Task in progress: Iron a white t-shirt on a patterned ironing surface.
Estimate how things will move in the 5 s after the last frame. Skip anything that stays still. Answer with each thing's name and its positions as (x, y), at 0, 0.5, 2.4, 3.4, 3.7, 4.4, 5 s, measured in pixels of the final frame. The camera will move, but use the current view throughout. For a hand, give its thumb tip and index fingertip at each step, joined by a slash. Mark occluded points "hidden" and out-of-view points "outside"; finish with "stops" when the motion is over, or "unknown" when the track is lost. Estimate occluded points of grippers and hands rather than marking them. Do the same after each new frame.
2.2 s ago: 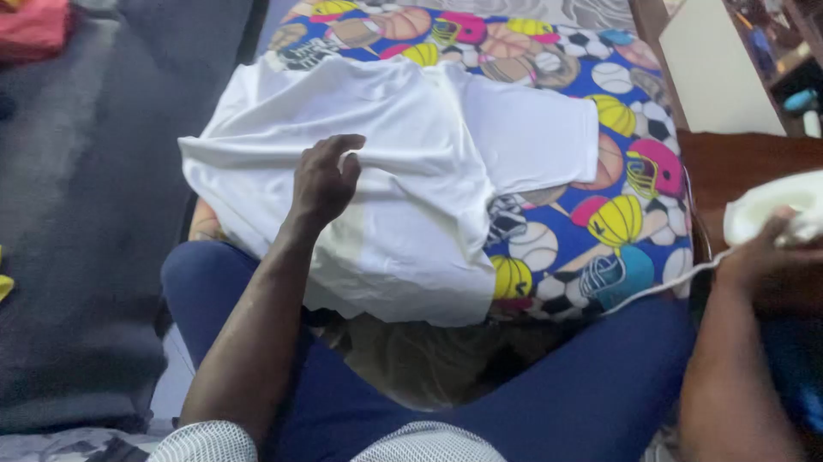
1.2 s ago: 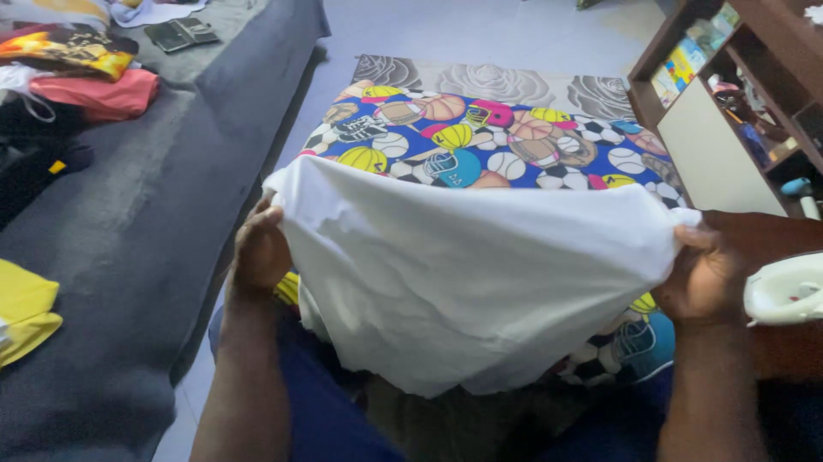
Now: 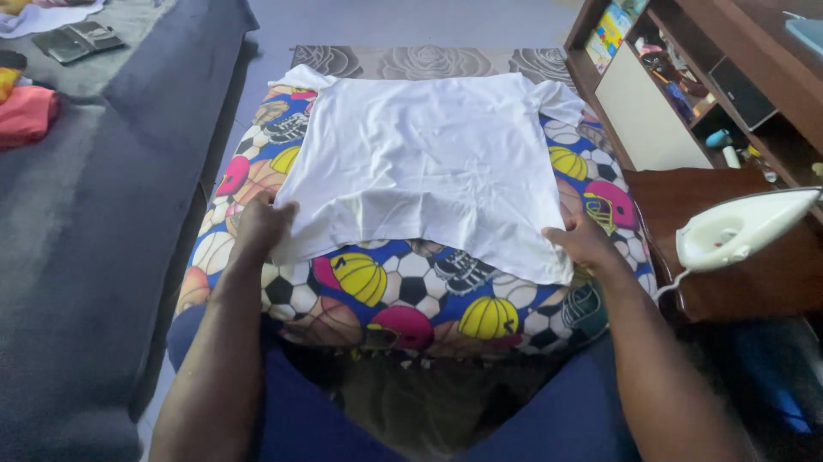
white t-shirt: (424, 167) (421, 187) (433, 192) (375, 178) (397, 169) (397, 170) (415, 171)
white electric iron: (739, 231) (739, 231) hidden (333, 119) (318, 165) (306, 187) (269, 246)
left hand: (296, 203)/(286, 201) (280, 232)/(275, 247) (282, 214)/(277, 205) (303, 207)/(290, 204) (311, 214)/(302, 216) (309, 235)/(306, 235) (266, 234)/(265, 236)
right hand: (540, 233)/(555, 233) (556, 263)/(564, 269) unknown

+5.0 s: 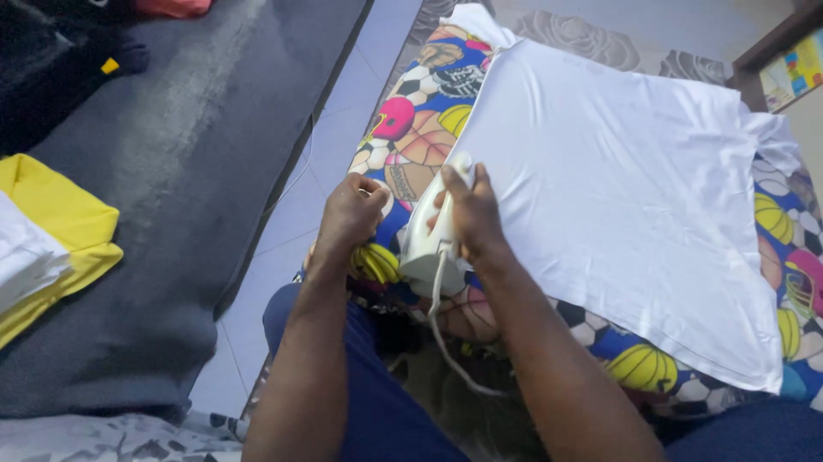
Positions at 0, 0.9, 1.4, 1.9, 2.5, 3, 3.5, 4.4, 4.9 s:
white t-shirt: (615, 193) (571, 189) (582, 179) (590, 180) (597, 174) (591, 178) (600, 183) (582, 186) (582, 186)
white electric iron: (435, 231) (561, 133) (513, 248) (502, 238) (511, 204) (501, 197) (471, 171) (423, 230) (506, 196)
left hand: (389, 198)/(384, 199) (435, 179)/(413, 175) (424, 165)/(406, 157) (420, 169)/(405, 167) (421, 182)/(414, 178) (408, 221)/(394, 210) (393, 232)/(392, 218) (384, 126)/(378, 119) (468, 193)/(470, 156)
right hand: (450, 162)/(456, 164) (538, 118)/(552, 116) (495, 253)/(493, 215) (478, 232)/(483, 202) (489, 197)/(507, 166) (474, 174)/(490, 175) (477, 116)/(477, 126) (426, 155)/(438, 158) (503, 138)/(506, 146)

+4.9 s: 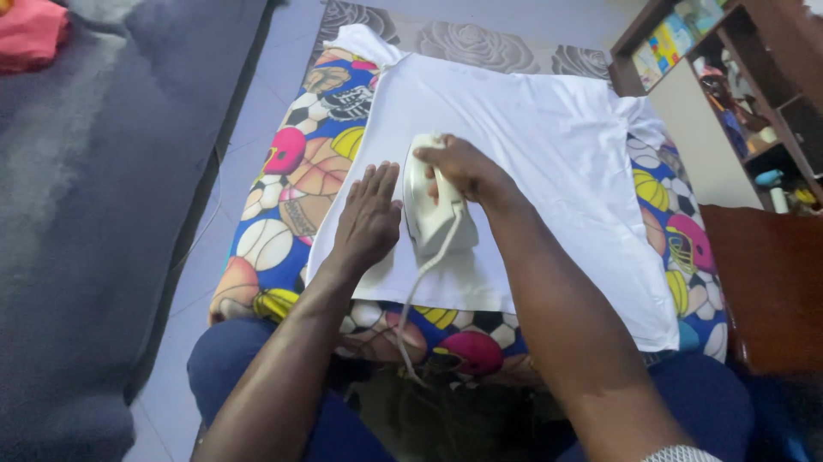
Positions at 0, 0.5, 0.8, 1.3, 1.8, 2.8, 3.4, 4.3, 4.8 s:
white t-shirt: (495, 186) (495, 186) (495, 186) (495, 186) (495, 186) (474, 188) (468, 183) (506, 186) (511, 206)
white electric iron: (436, 199) (581, 231) (480, 207) (506, 183) (468, 176) (591, 172) (594, 147) (589, 179) (592, 246)
left hand: (397, 203)/(393, 165) (424, 223)/(398, 178) (423, 224)/(398, 177) (419, 225)/(393, 179) (412, 216)/(386, 177) (323, 185)/(306, 190) (320, 185)/(295, 197) (488, 272)/(478, 239) (376, 252)/(342, 243)
right hand: (423, 143)/(429, 149) (564, 193)/(569, 192) (469, 162)/(477, 162) (488, 141)/(494, 143) (453, 142)/(461, 140) (571, 170)/(586, 148) (574, 143)/(600, 115) (571, 177)/(583, 159) (576, 244)/(578, 203)

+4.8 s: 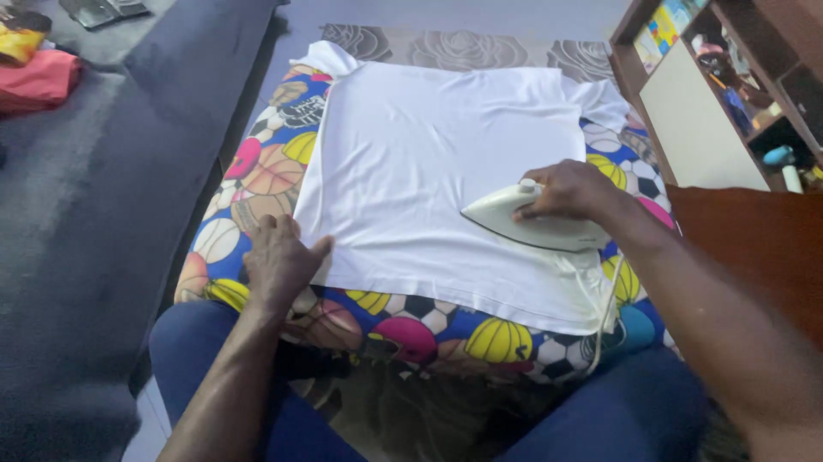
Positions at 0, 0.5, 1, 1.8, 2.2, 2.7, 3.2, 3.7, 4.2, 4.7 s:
white t-shirt: (450, 186) (435, 176) (428, 170) (423, 174) (426, 162) (430, 162) (436, 169) (437, 176) (425, 160) (415, 167)
white electric iron: (538, 218) (502, 138) (482, 111) (441, 121) (392, 199) (359, 233) (332, 242) (308, 252) (367, 161) (329, 217)
left hand: (322, 235)/(294, 230) (254, 208)/(242, 207) (286, 185)/(272, 194) (286, 184)/(277, 194) (281, 186)/(271, 195) (279, 191)/(265, 198) (260, 237)/(256, 221) (243, 219)/(245, 210) (271, 226)/(261, 228) (256, 181)/(251, 165)
right hand: (517, 217)/(524, 179) (479, 130)/(501, 120) (455, 106)/(478, 84) (416, 117)/(439, 103) (370, 197)/(386, 171) (336, 237)/(349, 209) (310, 248)/(323, 221) (288, 260)/(306, 233) (336, 161)/(366, 138) (307, 217)/(328, 190)

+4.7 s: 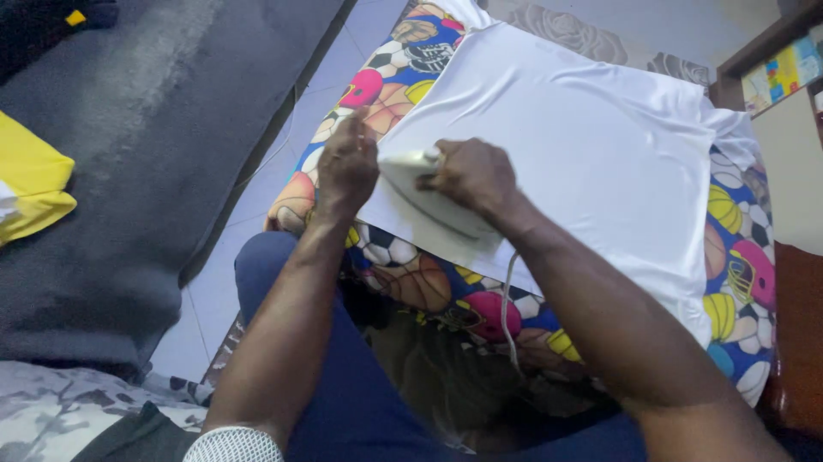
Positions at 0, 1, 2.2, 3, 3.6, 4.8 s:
white electric iron: (435, 193) (484, 257) (580, 233) (571, 295) (472, 235) (663, 271)
left hand: (371, 134)/(367, 114) (418, 153)/(408, 128) (452, 201)/(440, 156) (445, 191)/(427, 144) (425, 175)/(413, 142) (472, 209)/(462, 163)
right hand: (416, 187)/(440, 163) (468, 261)/(488, 240) (564, 237)/(576, 210) (556, 298)/(570, 271) (466, 234)/(493, 222) (673, 228)/(685, 216)

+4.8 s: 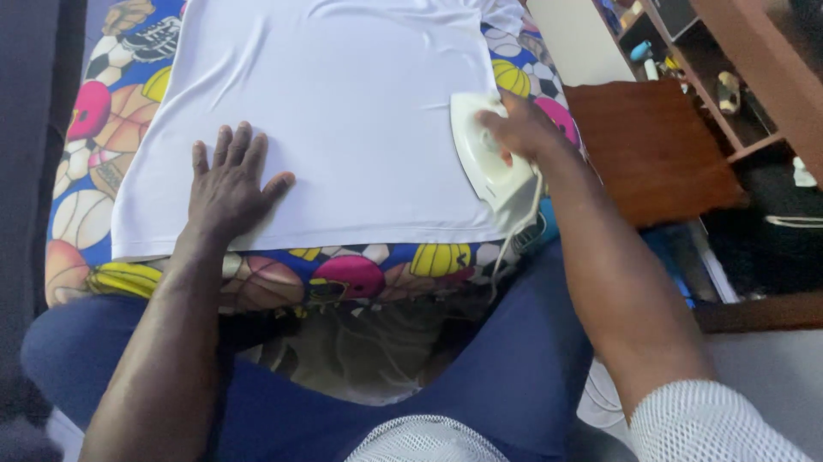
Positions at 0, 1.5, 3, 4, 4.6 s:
white electric iron: (494, 157) (477, 118) (524, 198) (512, 228) (470, 230)
left hand: (289, 177)/(256, 133) (281, 169)/(263, 137) (133, 144)/(112, 146) (114, 140)/(97, 154) (103, 149)/(79, 163)
right hand: (477, 113)/(488, 96) (529, 209)/(543, 206) (504, 163)/(528, 131) (503, 244)/(498, 204) (460, 245)/(458, 204)

